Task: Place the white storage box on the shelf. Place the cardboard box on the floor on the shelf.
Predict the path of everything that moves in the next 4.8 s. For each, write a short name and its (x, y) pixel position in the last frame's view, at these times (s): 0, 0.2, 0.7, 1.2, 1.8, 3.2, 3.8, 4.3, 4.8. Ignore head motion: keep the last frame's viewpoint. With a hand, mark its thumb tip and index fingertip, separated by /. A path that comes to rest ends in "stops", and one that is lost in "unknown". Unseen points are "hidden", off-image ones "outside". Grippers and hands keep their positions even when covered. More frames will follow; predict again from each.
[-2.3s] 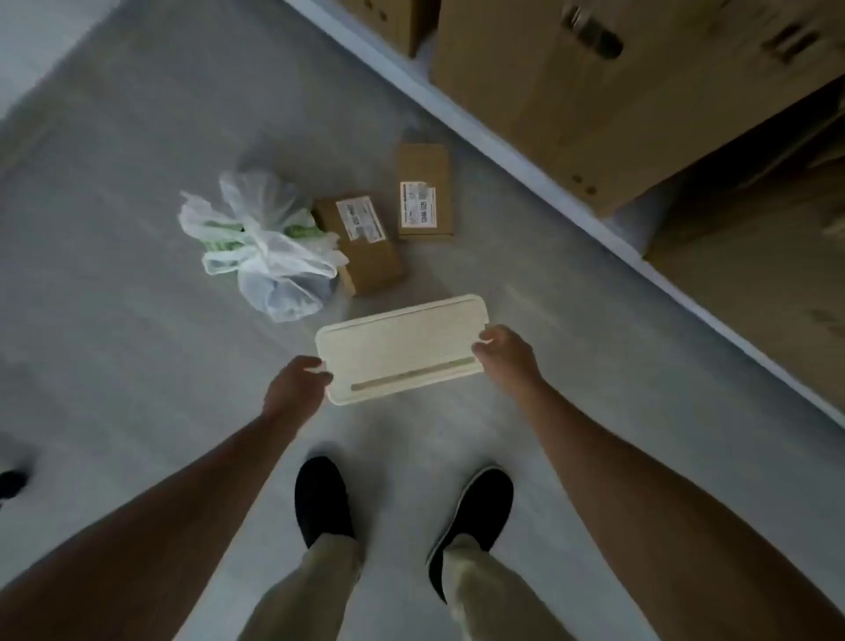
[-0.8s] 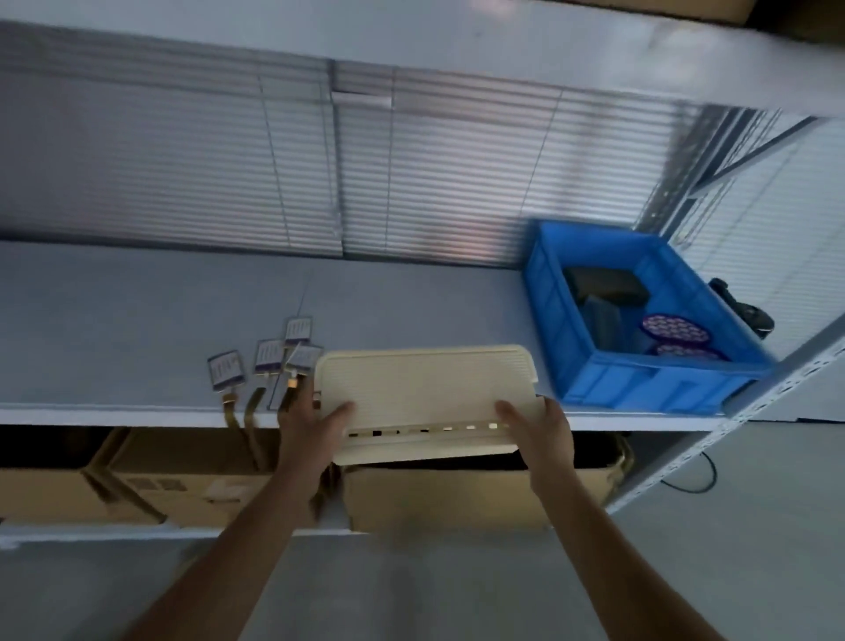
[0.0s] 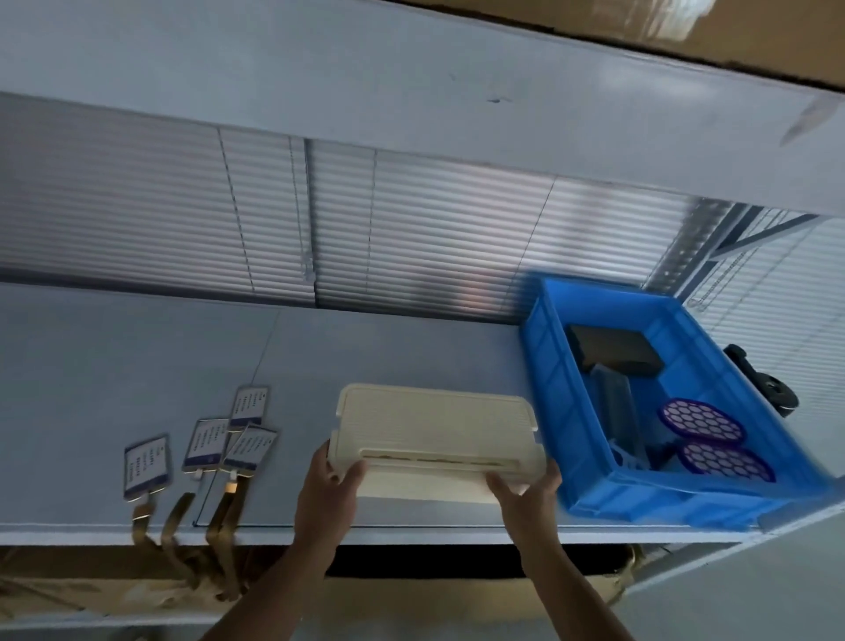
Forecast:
white storage box: (437, 441) (439, 410) (453, 337) (450, 315) (444, 307) stops
small cardboard box with label: outside outside outside outside outside outside outside outside (320, 578)
left hand: (365, 461)/(344, 443) (369, 424)/(343, 403) (405, 336)/(376, 320) (404, 311)/(382, 299) outside outside outside outside (252, 525)/(252, 518)
right hand: (484, 477)/(537, 457) (483, 439)/(531, 418) (510, 329)/(529, 325) (478, 313)/(507, 307) (332, 513)/(334, 523) outside outside outside (325, 576)/(322, 517)

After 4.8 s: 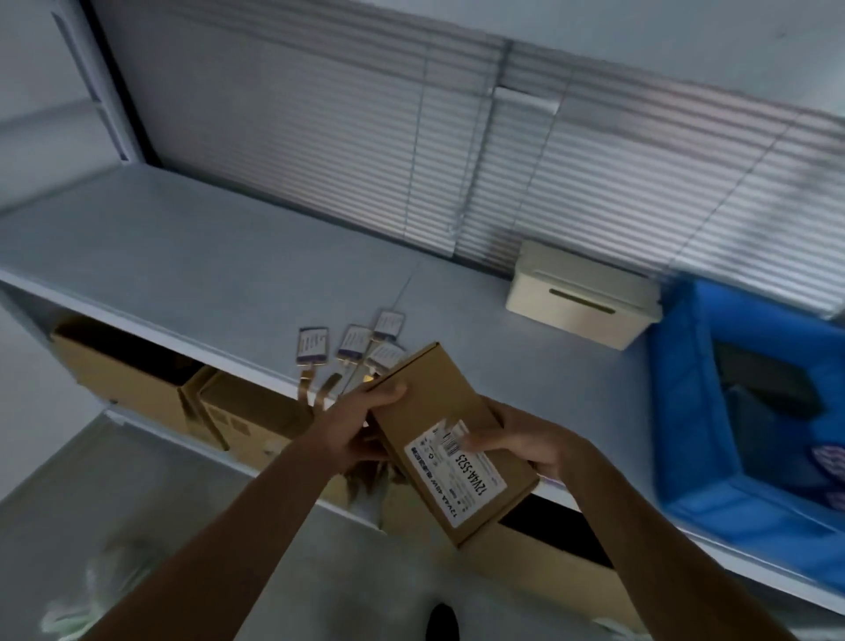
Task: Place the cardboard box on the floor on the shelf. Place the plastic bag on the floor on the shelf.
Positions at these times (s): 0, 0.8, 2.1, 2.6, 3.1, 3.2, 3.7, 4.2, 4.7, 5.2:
small cardboard box with label: (453, 443) (549, 384) (569, 334) stops
small cardboard box with label: (337, 464) (544, 425) (560, 369) (564, 368) stops
white plastic bag with green print: (99, 595) (99, 595) (99, 595) (99, 595) (99, 595) (99, 595) (99, 595) (106, 611) (64, 592) (112, 513)
left hand: (410, 388)/(400, 391) (512, 369)/(504, 376) (534, 326)/(526, 331) (534, 332)/(514, 332) (252, 554)/(257, 545) (152, 636)/(159, 627) outside outside (42, 589)/(40, 576) (35, 493)/(50, 506)
right hand: (456, 443)/(451, 410) (586, 383)/(580, 391) (601, 354)/(602, 364) (608, 351)/(606, 367) (350, 482)/(351, 491) (266, 528)/(272, 527) (65, 623)/(73, 602) (94, 597)/(94, 597) (1, 574)/(4, 569) (87, 430)/(111, 354)

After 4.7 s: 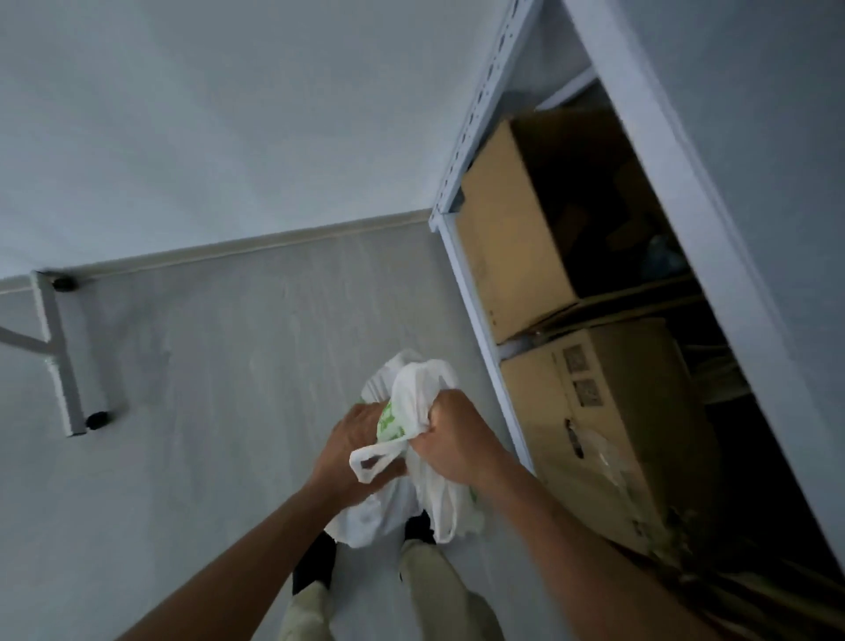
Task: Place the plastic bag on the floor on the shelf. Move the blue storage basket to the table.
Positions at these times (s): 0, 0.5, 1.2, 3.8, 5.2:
white plastic bag with green print: (403, 449) (660, 624) outside outside hidden
left hand: (408, 454)/(411, 434) outside unknown
right hand: (411, 432)/(428, 448) outside unknown

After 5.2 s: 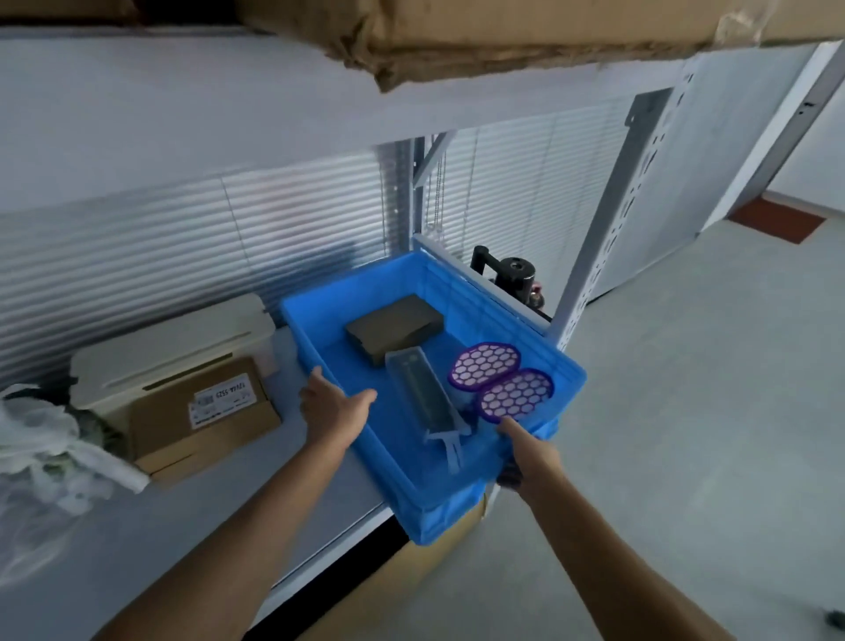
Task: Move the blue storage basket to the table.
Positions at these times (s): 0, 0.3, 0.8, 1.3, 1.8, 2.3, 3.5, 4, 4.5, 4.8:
blue storage basket: (430, 383) (474, 451) (549, 553) outside hidden hidden outside outside outside outside
left hand: (374, 393)/(321, 378) (352, 383)/(329, 349) (392, 424)/(400, 401) outside unknown
right hand: (490, 428)/(500, 439) (586, 531)/(585, 530) outside unknown

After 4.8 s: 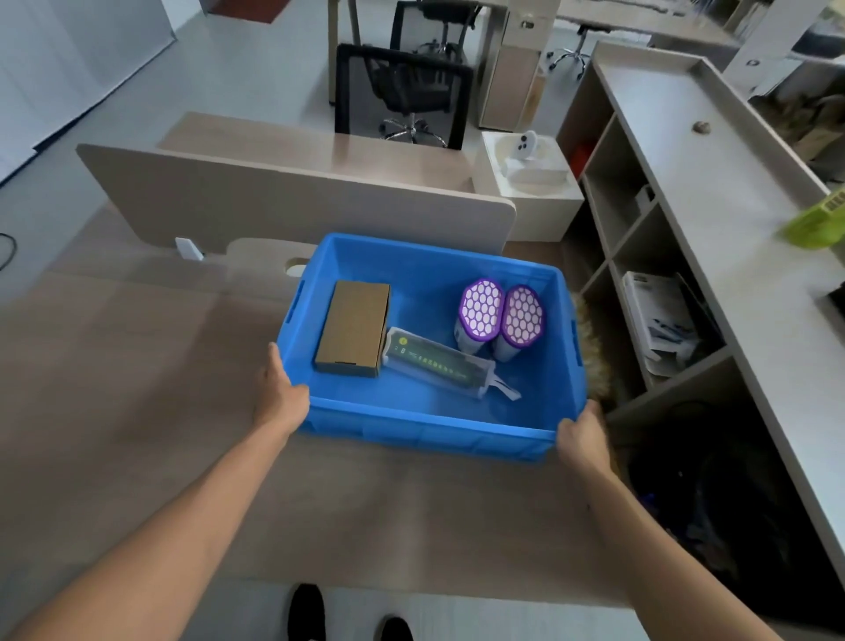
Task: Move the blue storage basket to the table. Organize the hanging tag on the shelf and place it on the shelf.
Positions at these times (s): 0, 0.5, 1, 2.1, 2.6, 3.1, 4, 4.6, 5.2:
left hand: (294, 387)/(268, 343) (271, 464)/(270, 448) outside outside unknown
right hand: (571, 426)/(578, 406) (536, 457)/(549, 473) outside outside unknown

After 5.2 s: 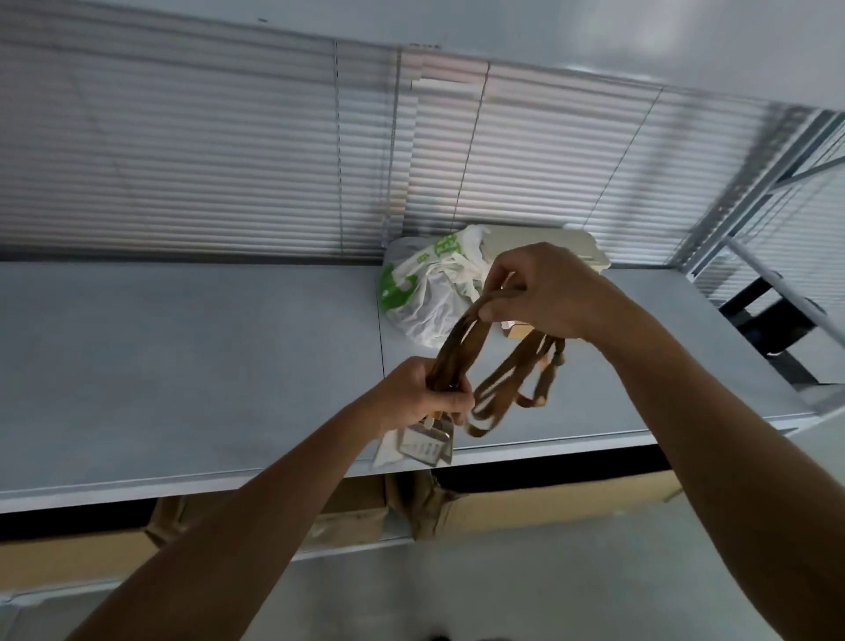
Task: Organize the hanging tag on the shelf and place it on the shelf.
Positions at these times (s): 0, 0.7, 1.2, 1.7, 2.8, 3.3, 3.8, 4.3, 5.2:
bunch of hanging tags with brown lanyards: (433, 426) (431, 438) (421, 409) (411, 407) (406, 386) (399, 388) (399, 391) (389, 401) (381, 416)
left hand: (472, 404)/(470, 402) (441, 347)/(440, 372) (409, 320)/(413, 352) (400, 335)/(404, 361) (379, 391)/(388, 357) (369, 377)/(372, 362) (372, 396)/(381, 395) (359, 391)/(356, 401) (391, 392)/(390, 381)
right hand: (477, 315)/(486, 299) (490, 374)/(492, 396) (416, 424)/(420, 402) (416, 414)/(415, 386) (431, 373)/(423, 363) (437, 371)/(430, 368) (465, 350)/(459, 351) (425, 379)/(421, 375) (389, 403)/(410, 414)

